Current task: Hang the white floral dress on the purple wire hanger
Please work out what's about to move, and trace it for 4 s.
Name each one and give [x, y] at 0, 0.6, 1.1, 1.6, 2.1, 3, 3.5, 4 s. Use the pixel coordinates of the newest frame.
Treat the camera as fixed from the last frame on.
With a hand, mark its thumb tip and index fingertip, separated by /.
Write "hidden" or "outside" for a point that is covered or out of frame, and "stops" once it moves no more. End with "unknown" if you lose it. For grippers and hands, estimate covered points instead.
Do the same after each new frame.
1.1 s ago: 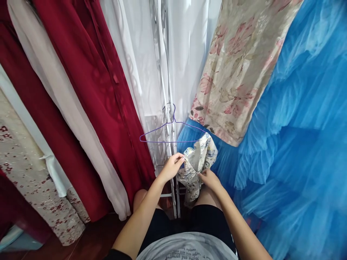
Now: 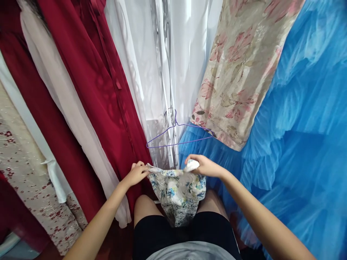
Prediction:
white floral dress: [178, 192] [166, 174] [171, 179] [169, 177] [173, 181] [180, 179] [184, 173] [180, 174]
left hand: [151, 173]/[149, 172] [144, 145]/[143, 149] [145, 144]/[144, 150] [148, 139]/[151, 140] [154, 139]/[157, 139] [155, 141]/[158, 139] [148, 143]/[149, 142] [140, 149]/[143, 148]
right hand: [191, 172]/[186, 165] [188, 150]/[185, 149] [191, 153]/[187, 153] [187, 156]/[185, 159] [202, 157]/[203, 140] [207, 149]/[213, 136] [207, 139]/[205, 144] [214, 139]/[202, 144]

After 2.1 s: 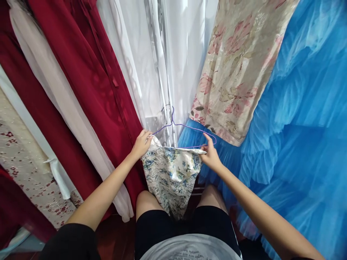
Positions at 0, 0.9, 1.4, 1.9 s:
white floral dress: [172, 176] [179, 175] [182, 169] [179, 170]
left hand: [152, 136]/[155, 136] [154, 138]/[156, 136] [147, 140]/[148, 139] [139, 146]/[141, 146]
right hand: [200, 152]/[201, 135] [205, 144]/[211, 131] [205, 134]/[203, 140] [212, 135]/[200, 140]

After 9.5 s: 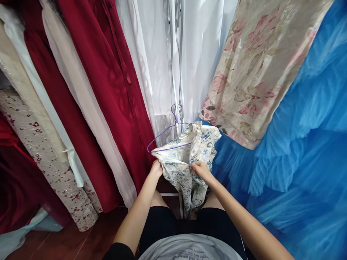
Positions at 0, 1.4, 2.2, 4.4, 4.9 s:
white floral dress: [189, 163] [196, 194] [186, 168] [188, 164] [190, 166]
purple wire hanger: [177, 134] [177, 134] [177, 134] [192, 127] [185, 136]
left hand: [166, 157]/[166, 157] [193, 182]/[190, 184] [166, 151]/[164, 155] [150, 143]/[166, 143] [178, 180]/[173, 173]

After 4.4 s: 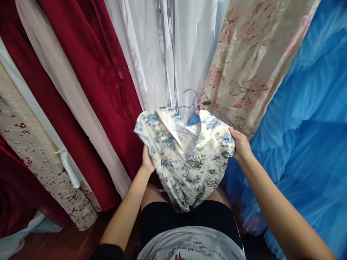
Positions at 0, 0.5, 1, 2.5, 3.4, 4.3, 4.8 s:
white floral dress: [184, 159] [186, 161] [181, 161] [183, 163] [189, 159] [200, 162] [202, 193]
purple wire hanger: [187, 121] [180, 131] stops
left hand: [145, 140]/[162, 140] [175, 175]/[171, 168] [177, 180]/[173, 171] [177, 143]/[178, 135] [156, 149]/[157, 151] [195, 155]/[198, 155] [201, 176]/[208, 175]
right hand: [227, 127]/[225, 131] [222, 136]/[226, 132] [182, 171]/[185, 178] [184, 130]/[185, 136] [190, 152]/[191, 157] [197, 157]/[188, 161] [204, 205]/[205, 202]

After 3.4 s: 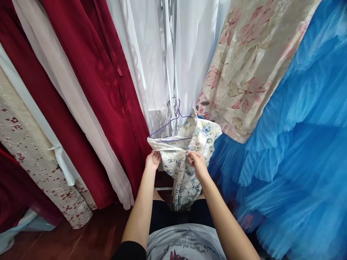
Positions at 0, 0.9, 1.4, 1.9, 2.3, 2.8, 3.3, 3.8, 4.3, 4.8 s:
white floral dress: [186, 159] [197, 161] [198, 192] [181, 175] [171, 162] [169, 166] [164, 166] [181, 169] [183, 162] [176, 162]
left hand: [154, 148]/[155, 150] [193, 155]/[196, 154] [198, 175]/[205, 175] [153, 164]/[150, 165] [149, 135]/[150, 137] [139, 135]/[144, 136] [142, 130]/[145, 135] [154, 132]/[160, 126] [146, 130]/[148, 128] [137, 137]/[138, 136]
right hand: [188, 151]/[188, 157] [195, 157]/[186, 161] [200, 204]/[201, 201] [196, 155]/[193, 148] [188, 137]/[188, 138] [183, 143]/[186, 145] [178, 149]/[181, 149] [212, 144]/[216, 125] unknown

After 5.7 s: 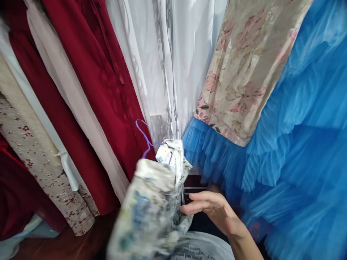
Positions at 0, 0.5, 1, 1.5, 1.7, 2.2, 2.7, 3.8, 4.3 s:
white floral dress: [172, 165] [170, 164] [171, 166] [174, 165] [176, 162] [174, 161] [175, 160] [180, 154] [182, 157]
right hand: [232, 227]/[191, 197] [214, 190]/[197, 190] [189, 176]/[190, 184] [186, 174]/[186, 183] [179, 181]/[180, 189] [174, 131]/[176, 139] [177, 133]/[179, 138] [191, 165]/[192, 169] [193, 168]/[191, 173]

